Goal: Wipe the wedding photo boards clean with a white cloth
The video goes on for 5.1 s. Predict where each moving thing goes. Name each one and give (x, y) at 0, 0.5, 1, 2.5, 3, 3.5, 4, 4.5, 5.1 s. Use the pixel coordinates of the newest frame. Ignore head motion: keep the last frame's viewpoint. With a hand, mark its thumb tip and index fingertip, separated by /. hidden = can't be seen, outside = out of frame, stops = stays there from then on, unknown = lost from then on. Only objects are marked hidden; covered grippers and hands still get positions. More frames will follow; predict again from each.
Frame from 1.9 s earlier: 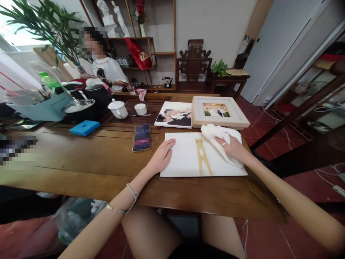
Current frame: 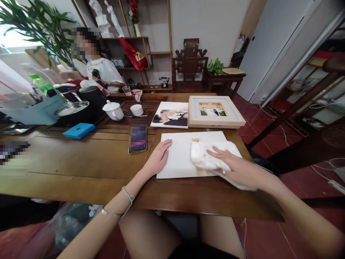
white cloth: (217, 159) (215, 162) (207, 145) (190, 137) (213, 159) (215, 144) (212, 141) (188, 164) (182, 156)
left hand: (168, 150)/(174, 143) (168, 150)/(174, 143) (168, 150)/(174, 143) (168, 150)/(174, 143) (168, 151)/(174, 143) (168, 150)/(174, 143) (168, 150)/(174, 143) (167, 151)/(174, 143) (163, 149)/(168, 139)
right hand: (216, 170)/(205, 154) (221, 178)/(203, 160) (196, 144)/(196, 143) (183, 131)/(182, 134) (216, 176)/(202, 161) (212, 157)/(203, 142) (205, 148)/(197, 136) (198, 181)/(177, 167) (178, 175)/(168, 156)

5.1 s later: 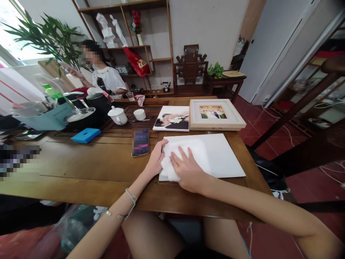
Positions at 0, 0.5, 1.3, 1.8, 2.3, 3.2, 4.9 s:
white cloth: (183, 158) (221, 146) (205, 145) (207, 142) (204, 140) (207, 139) (218, 144)
large dark wedding photo board with white back: (201, 156) (201, 156) (201, 156) (201, 156) (201, 156) (187, 165) (183, 180)
right hand: (180, 177)/(170, 158) (226, 162)/(214, 148) (205, 160)/(194, 145) (207, 156)/(201, 142) (207, 152)/(210, 138) (216, 158)/(213, 140) (203, 168)/(200, 157)

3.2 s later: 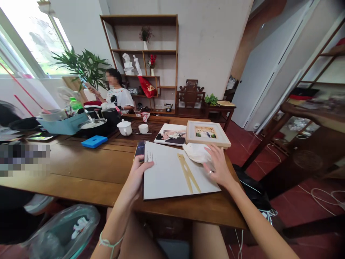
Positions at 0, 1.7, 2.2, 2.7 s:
white cloth: (198, 153) (207, 158) stops
large dark wedding photo board with white back: (179, 170) (175, 185) stops
small white wedding photo board: (171, 135) (171, 135) (169, 130) (167, 126)
right hand: (203, 167)/(201, 153) (191, 173)/(190, 166) (191, 174)/(190, 167) (188, 170)/(187, 164)

